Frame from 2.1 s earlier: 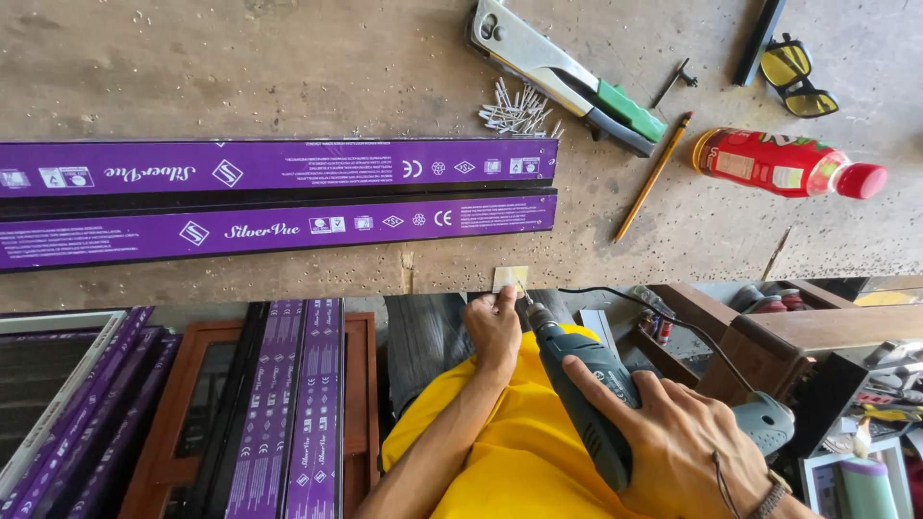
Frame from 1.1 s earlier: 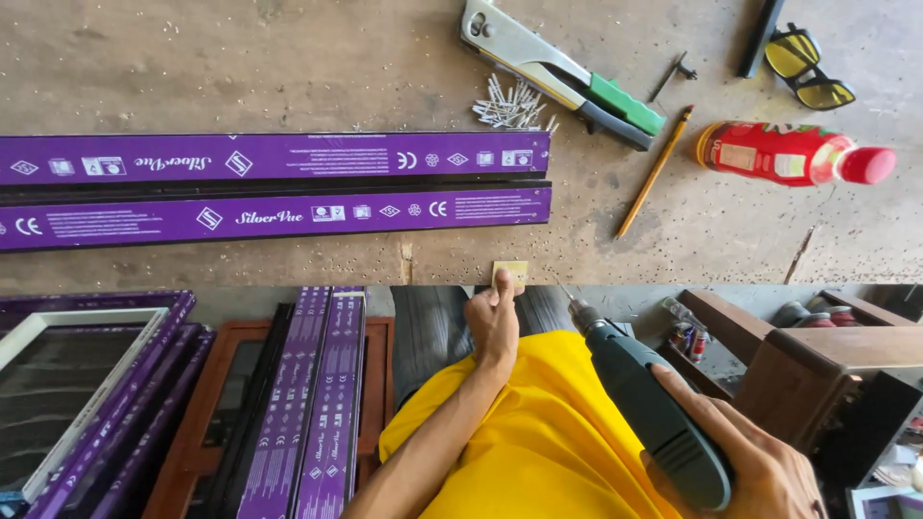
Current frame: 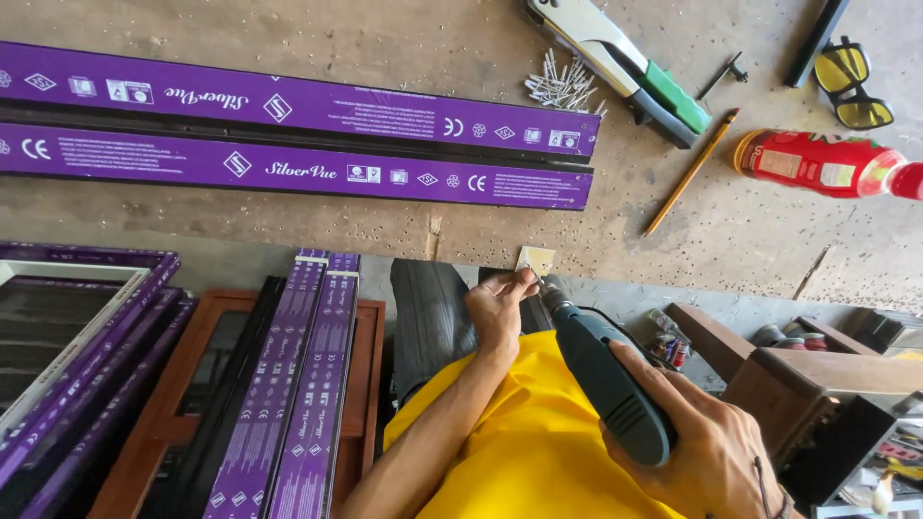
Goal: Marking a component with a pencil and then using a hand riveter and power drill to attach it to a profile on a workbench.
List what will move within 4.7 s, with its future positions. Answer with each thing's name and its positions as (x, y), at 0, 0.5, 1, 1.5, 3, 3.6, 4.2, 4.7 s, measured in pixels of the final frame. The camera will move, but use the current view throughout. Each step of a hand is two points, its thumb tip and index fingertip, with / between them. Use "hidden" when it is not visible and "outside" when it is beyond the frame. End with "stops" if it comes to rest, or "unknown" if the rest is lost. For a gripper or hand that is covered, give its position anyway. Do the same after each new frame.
dark teal power drill: (609, 378) (608, 376) (605, 378) (587, 367) (594, 374) (594, 377) (590, 368) (591, 368)
right hand: (614, 431)/(620, 341) (611, 430)/(617, 339) (610, 431)/(615, 337) (599, 422)/(583, 317) (600, 434)/(596, 329) (602, 434)/(591, 329) (607, 433)/(579, 327) (606, 418)/(574, 326)

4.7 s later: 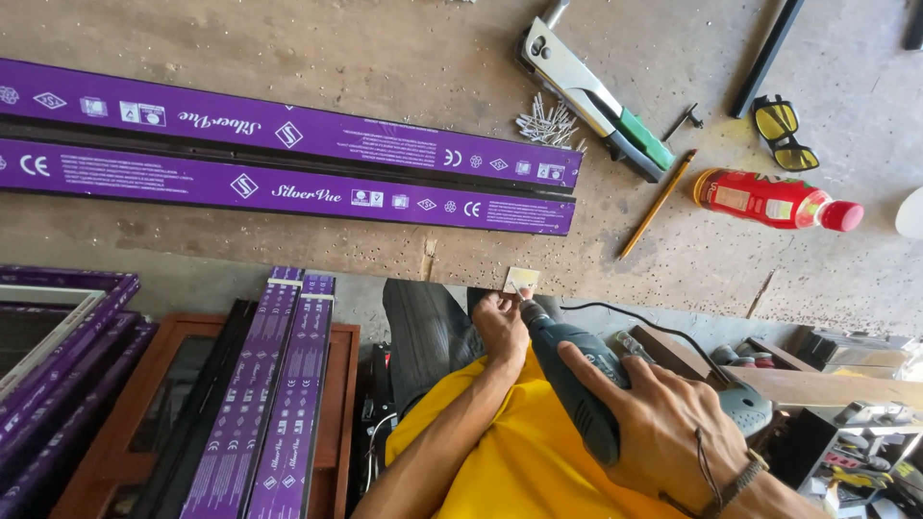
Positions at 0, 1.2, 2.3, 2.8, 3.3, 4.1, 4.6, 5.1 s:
dark teal power drill: (580, 381) (827, 441) (801, 254) stops
small yellow-faced metal angle bracket: (521, 281) (524, 283) (661, 270) (681, 348) (667, 275) (624, 244) (623, 255) (620, 257)
long purple SilverVue profile: (291, 131) (291, 131) (291, 131) (218, 130) (235, 164) (383, 218) (422, 233) (421, 217)
long purple SilverVue profile: (287, 190) (287, 190) (287, 190) (287, 190) (256, 235) (347, 263) stops
left hand: (526, 290)/(516, 301) (530, 291)/(525, 292) (661, 298)/(643, 296) (546, 203)/(537, 141) (536, 233)/(534, 190) (616, 254)/(662, 214) (639, 275)/(683, 233) (646, 277)/(674, 262)
right hand: (595, 428)/(563, 342) (805, 483)/(886, 423) (694, 310)/(697, 269) (680, 348)/(690, 340) (675, 292)/(690, 262) (647, 261)/(652, 218) (640, 262)/(627, 212) (627, 263)/(606, 207)

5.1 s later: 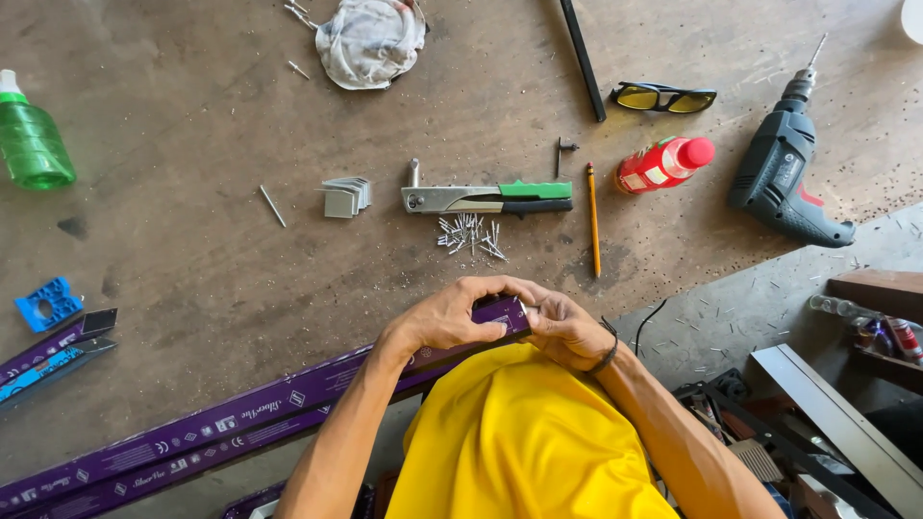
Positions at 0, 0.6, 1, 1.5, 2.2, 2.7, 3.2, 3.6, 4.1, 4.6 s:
long purple SilverVue profile: (265, 407) (267, 396) (269, 397) (269, 399) (269, 404) (262, 410) (269, 395) (283, 396) stops
silver blind rivet: hidden hidden hidden hidden hidden hidden (558, 254) (549, 310) (541, 311) (538, 312)
left hand: (504, 330)/(532, 303) (507, 325)/(533, 299) (508, 328)/(530, 304) (508, 329)/(532, 306) (509, 337)/(532, 315) (512, 335)/(532, 310) (509, 315)/(531, 291) (523, 312)/(546, 287) stops
right hand: (522, 314)/(499, 278) (527, 315)/(497, 279) (529, 315)/(500, 283) (528, 317)/(499, 283) (525, 270)/(520, 254) (489, 259)/(489, 253) (564, 263)/(552, 250) (553, 315)/(551, 307) (548, 310)/(541, 314) (544, 318)/(537, 322)

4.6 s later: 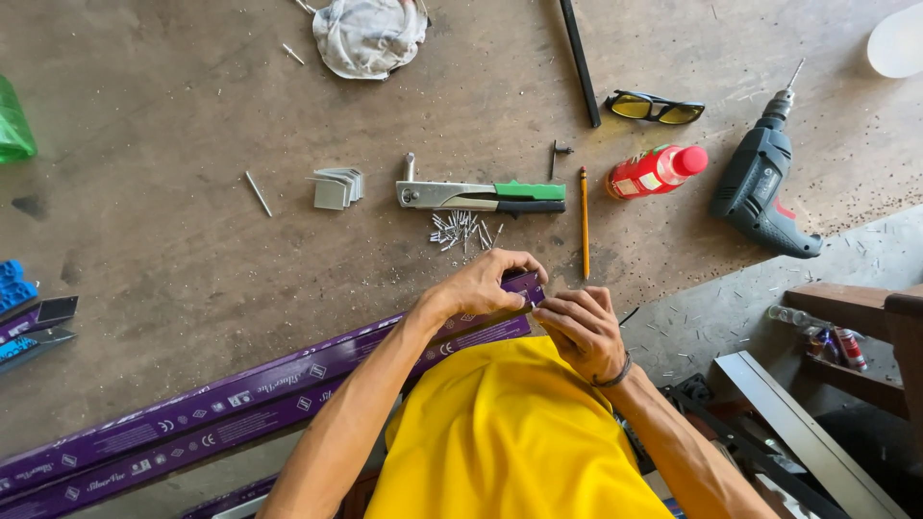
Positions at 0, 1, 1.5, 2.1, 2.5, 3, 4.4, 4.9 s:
long purple SilverVue profile: (271, 382) (274, 384) (280, 371) (304, 352) (346, 336) (346, 336) (371, 336) (400, 329)
hand riveter with green and black handles: (480, 196) (481, 183) (640, 200) (672, 339) (647, 377) (640, 370) (618, 363) (626, 359)
silver blind rivet: (535, 306) (532, 329) hidden hidden hidden hidden hidden hidden
left hand: (522, 304)/(546, 279) (515, 314)/(542, 291) (511, 311)/(532, 287) (520, 294)/(545, 281) (550, 277)/(578, 264) (562, 280)/(587, 267) (565, 281)/(593, 270) (578, 283)/(611, 272)
right hand: (541, 312)/(533, 316) (489, 206)/(489, 174) (567, 198)/(575, 197) (647, 372)/(652, 361) (646, 418)/(638, 394) (634, 414)/(620, 396) (640, 424)/(609, 386) (652, 388)/(637, 332)

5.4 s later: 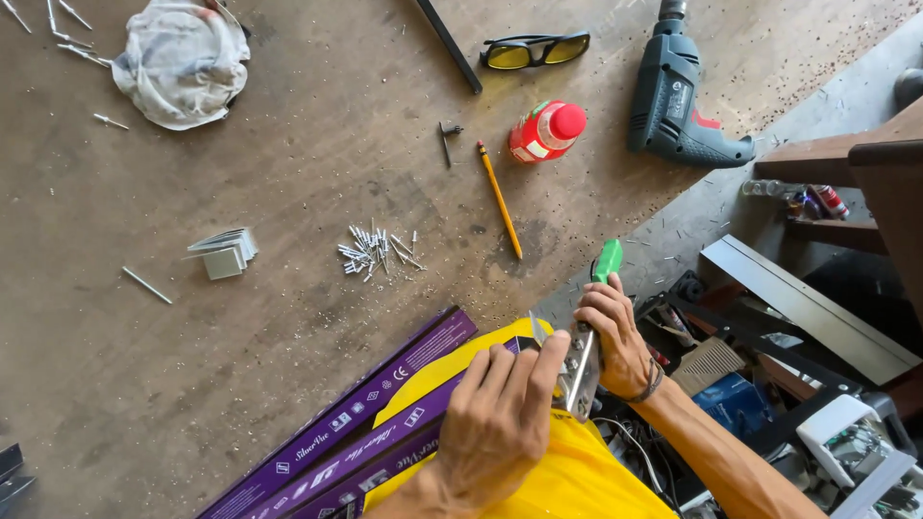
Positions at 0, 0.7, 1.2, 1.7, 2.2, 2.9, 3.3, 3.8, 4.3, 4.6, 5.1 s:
small yellow-faced metal angle bracket: (538, 332) (517, 300) (504, 272) (561, 361) (567, 377) (566, 385) (559, 380) (496, 254) (476, 245) (486, 240) (498, 245)
long purple SilverVue profile: (397, 438) (342, 449) (314, 450) (419, 440) (430, 449) (454, 435) (451, 429) (346, 394) (451, 273) (470, 265) (501, 284)
hand riveter with green and black handles: (584, 353) (572, 349) (563, 344) (592, 373) (589, 380) (597, 365) (594, 364) (547, 311) (530, 298) (539, 296) (549, 302)
left hand: (559, 373)/(564, 335) (504, 343)/(539, 320) (488, 312)/(530, 286) (585, 397)/(585, 382) (602, 413)/(597, 406) (595, 437)/(590, 405) (579, 429)/(574, 402) (483, 292)/(506, 247) (458, 274)/(481, 215) (466, 272)/(497, 217) (482, 289)/(525, 257)
right hand: (582, 333)/(578, 311) (565, 340)/(563, 311) (568, 332)/(565, 308) (574, 362)/(571, 340) (576, 375)/(560, 357) (562, 364)/(579, 331) (559, 362)/(576, 332) (521, 302)/(533, 273) (518, 289)/(524, 248) (534, 285)/(530, 257) (528, 289)/(538, 264)

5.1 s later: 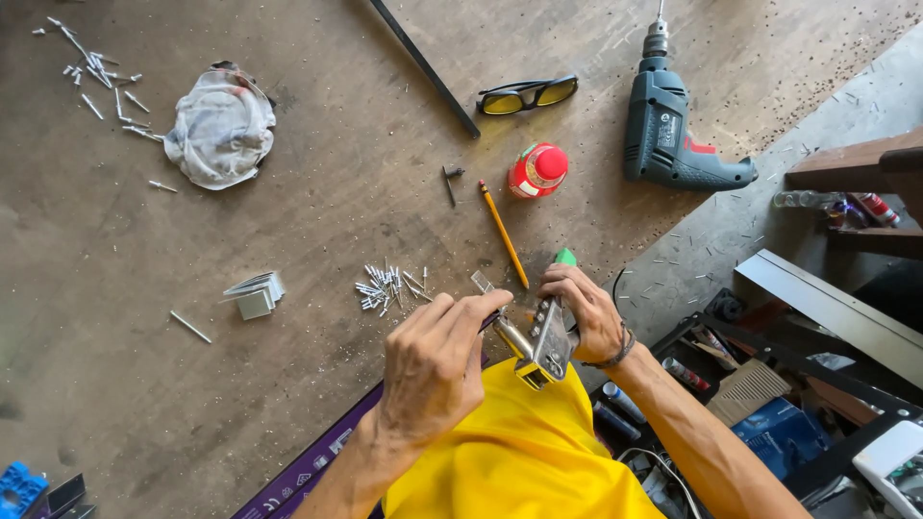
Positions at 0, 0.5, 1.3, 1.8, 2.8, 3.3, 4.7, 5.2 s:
small yellow-faced metal angle bracket: (483, 284) (484, 288) (465, 251) (486, 256) (491, 329) (538, 380) (488, 360) (534, 376)
long purple SilverVue profile: (487, 320) (459, 358) (414, 418) (394, 430) (344, 459) (414, 437) (327, 471) (423, 436)
hand riveter with green and black handles: (551, 332) (549, 336) (545, 305) (565, 312) (559, 376) (574, 392) (569, 352) (578, 364)
left hand: (472, 324)/(507, 294) (479, 321)/(509, 313) (465, 284)/(496, 268) (484, 300)/(520, 284) (483, 365)/(510, 352) (551, 404)/(542, 412) (508, 398)/(520, 378) (564, 411)/(553, 398)
right hand: (530, 319)/(538, 295) (533, 321)/(537, 295) (574, 313)/(553, 266) (599, 339)/(568, 271) (557, 362)/(548, 323) (567, 372)/(559, 339) (567, 332)/(552, 325) (560, 353)/(555, 333)

